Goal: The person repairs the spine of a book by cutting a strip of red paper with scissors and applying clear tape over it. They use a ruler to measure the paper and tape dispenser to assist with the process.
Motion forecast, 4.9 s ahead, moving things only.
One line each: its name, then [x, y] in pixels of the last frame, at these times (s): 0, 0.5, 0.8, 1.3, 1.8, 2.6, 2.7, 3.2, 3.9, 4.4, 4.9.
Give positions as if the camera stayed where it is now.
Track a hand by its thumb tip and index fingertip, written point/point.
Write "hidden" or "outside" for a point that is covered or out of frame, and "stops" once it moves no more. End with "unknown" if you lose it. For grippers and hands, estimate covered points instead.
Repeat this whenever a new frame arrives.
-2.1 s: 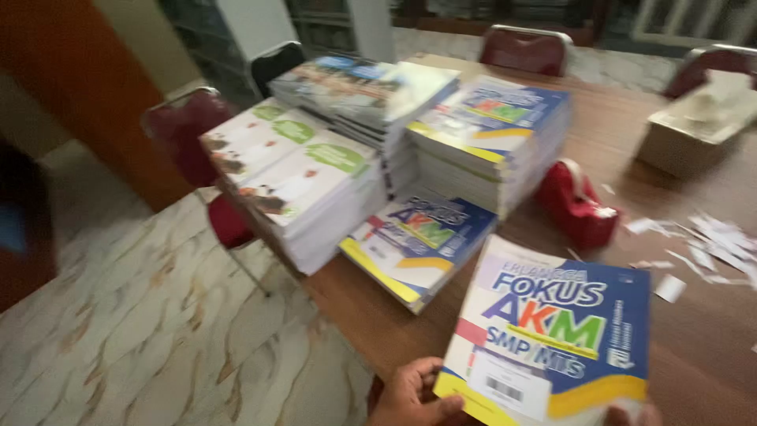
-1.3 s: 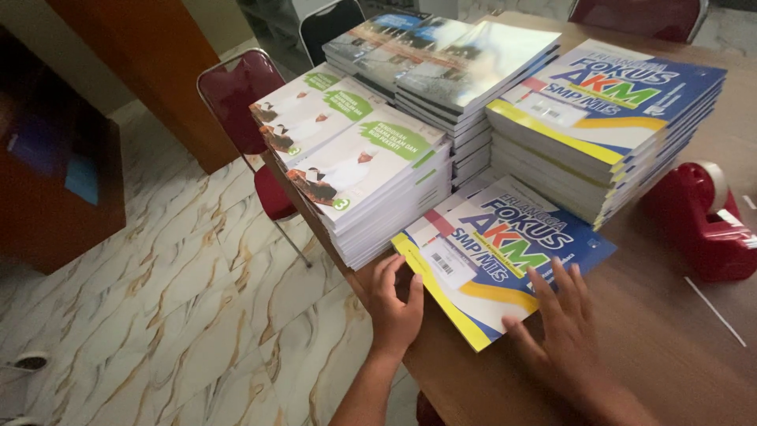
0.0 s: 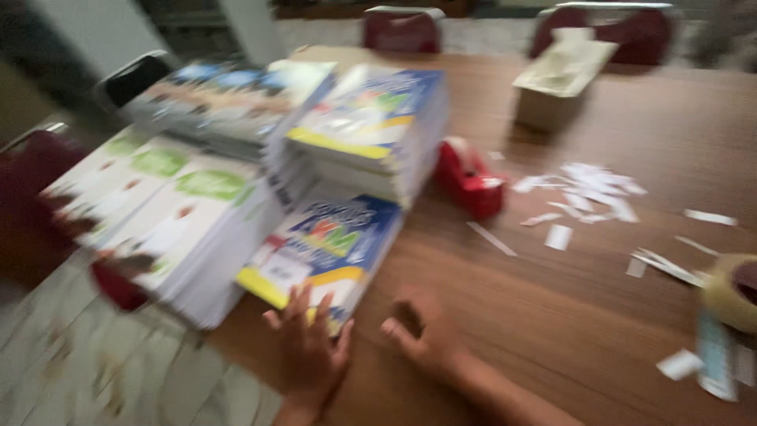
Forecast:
Fokus AKM book without label: hidden outside outside outside outside outside [753, 375] [573, 351] [578, 345] [575, 352] [574, 341]
small white paper slip: [679, 364] [679, 364] [679, 364] [679, 364] [679, 364] [679, 364] [679, 364] [679, 364] [679, 364] [706, 354] [721, 327]
left hand: [350, 322]/[328, 294] [581, 373]/[596, 346] outside outside outside [675, 231]/[674, 241] [601, 263]/[602, 277] [500, 292]/[486, 288] [549, 355]/[534, 288] [626, 407]/[611, 331] [720, 414]/[723, 355]
right hand: [390, 328]/[397, 298] [606, 411]/[595, 386] outside outside outside outside outside outside/[630, 413] [625, 391]/[628, 345] [706, 374]/[705, 362] outside

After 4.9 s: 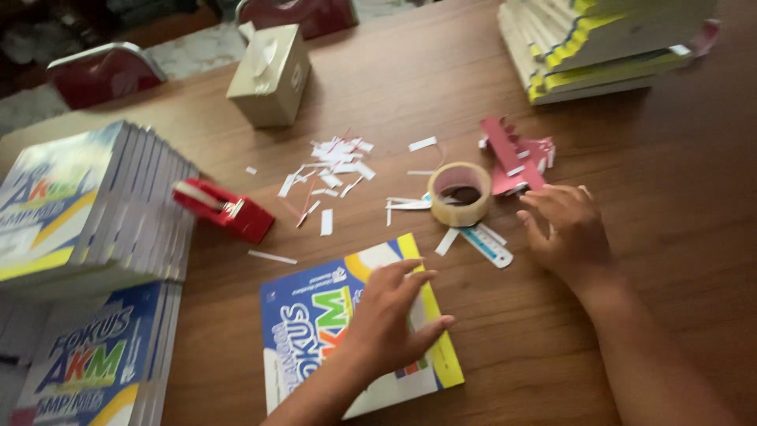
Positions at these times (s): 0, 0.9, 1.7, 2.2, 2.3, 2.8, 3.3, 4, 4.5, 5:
red paper strip: hidden [511, 169] [376, 234] [370, 240] [371, 242] [368, 239] [336, 231] [297, 219] stops
roll of clear packing tape: [460, 194] [460, 194] [459, 183] [399, 167] stops
black-handled scissors: [416, 204] [416, 204] [416, 204] [416, 204] [416, 204] [448, 205] [431, 191] [346, 243] stops
left hand: [448, 321]/[433, 274] [503, 236]/[486, 207] [387, 231]/[391, 234] [384, 239]/[385, 240] [384, 241]/[382, 239] [377, 235]/[378, 235] [350, 226]/[363, 234] [315, 210]/[317, 207] stops
right hand: [526, 216]/[524, 199] [520, 166]/[523, 166] [470, 210]/[473, 177] [411, 188]/[405, 180] [410, 186]/[403, 177] [470, 220]/[468, 200] [450, 217]/[453, 198] [337, 265]/[351, 264] [344, 261]/[353, 260] [345, 259]/[355, 263]

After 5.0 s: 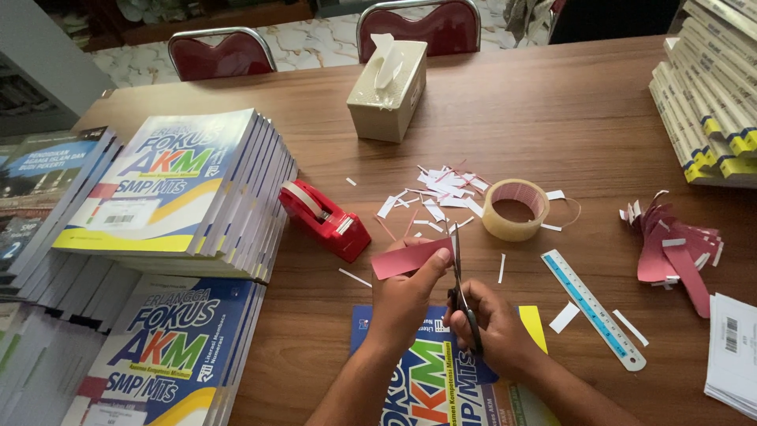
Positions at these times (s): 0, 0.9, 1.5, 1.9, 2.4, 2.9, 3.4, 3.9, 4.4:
red paper strip: [413, 257] [414, 258] [412, 257] [412, 256] [412, 227] [416, 229] [430, 220] [435, 222] [438, 223]
left hand: [440, 255]/[435, 248] [443, 257]/[438, 249] [441, 255]/[437, 245] [440, 256]/[434, 246] [425, 250]/[437, 246] [423, 248]/[426, 243] [435, 254]/[433, 246] [440, 255]/[440, 248] [442, 255]/[439, 249]

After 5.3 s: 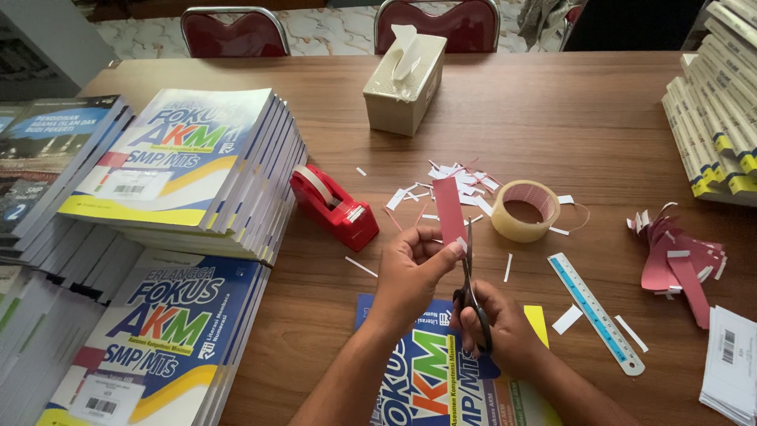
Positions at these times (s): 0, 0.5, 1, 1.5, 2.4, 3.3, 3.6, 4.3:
red paper strip: [450, 217] [450, 215] [449, 214] [446, 214] [444, 214] [446, 224] [426, 212] [435, 216]
left hand: [455, 249]/[453, 238] [455, 248]/[453, 238] [453, 247]/[452, 237] [445, 240]/[450, 238] [447, 237]/[453, 245] [454, 246]/[453, 246] [433, 232]/[434, 231] [445, 238]/[444, 243]

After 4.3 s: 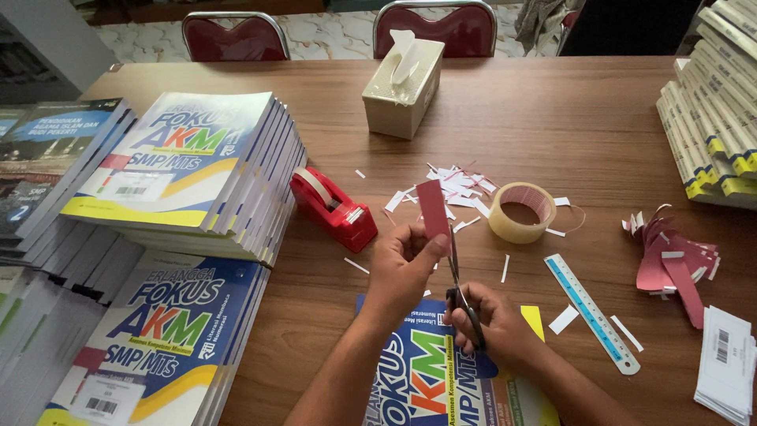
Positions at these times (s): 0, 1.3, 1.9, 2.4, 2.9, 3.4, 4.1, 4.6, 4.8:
red paper strip: [434, 218] [441, 225] [446, 229] [449, 231] [449, 231] [449, 230] [447, 231] [451, 243] [453, 244]
left hand: [443, 239]/[442, 245] [449, 251]/[447, 250] [452, 255]/[451, 256] [453, 257]/[453, 258] [455, 257]/[455, 260] [454, 256]/[455, 256] stops

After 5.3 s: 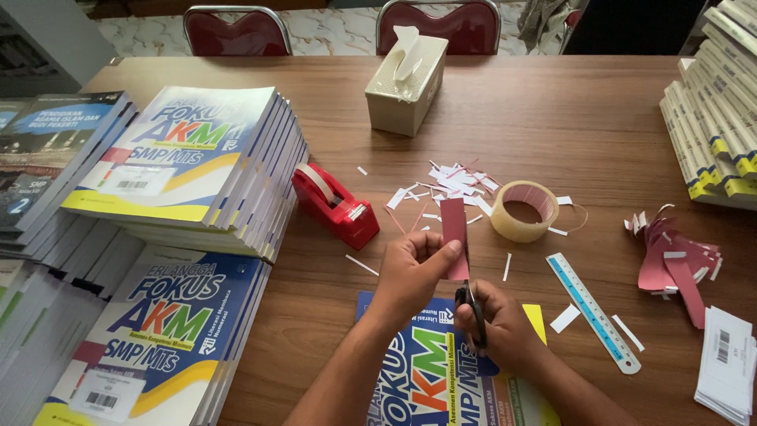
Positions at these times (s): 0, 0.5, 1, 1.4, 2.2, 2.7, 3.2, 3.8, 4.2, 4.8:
red paper strip: [454, 239] [456, 240] [457, 254] [456, 254] [455, 254] [447, 259] [445, 259] [438, 256] [444, 253] [491, 411]
black-handled scissors: [467, 288] [468, 287] [470, 296] [470, 296] [468, 295] [463, 299] [463, 299] [471, 273] [501, 254] [487, 263]
left hand: [454, 247]/[456, 252] [455, 249]/[459, 252] [454, 245]/[456, 250] [453, 245]/[455, 250] [451, 245]/[453, 247] [446, 236]/[447, 243] [443, 235]/[442, 249] [436, 233]/[439, 240] [441, 231]/[435, 223] [489, 414]/[490, 403]
right hand: [460, 306]/[460, 314] [460, 305]/[461, 312] [463, 305]/[458, 307] [463, 306]/[461, 313] [457, 308]/[464, 319] [453, 313]/[462, 322] [452, 316]/[458, 323] [461, 293]/[461, 303] [501, 289]/[521, 253] [495, 282]/[509, 261]

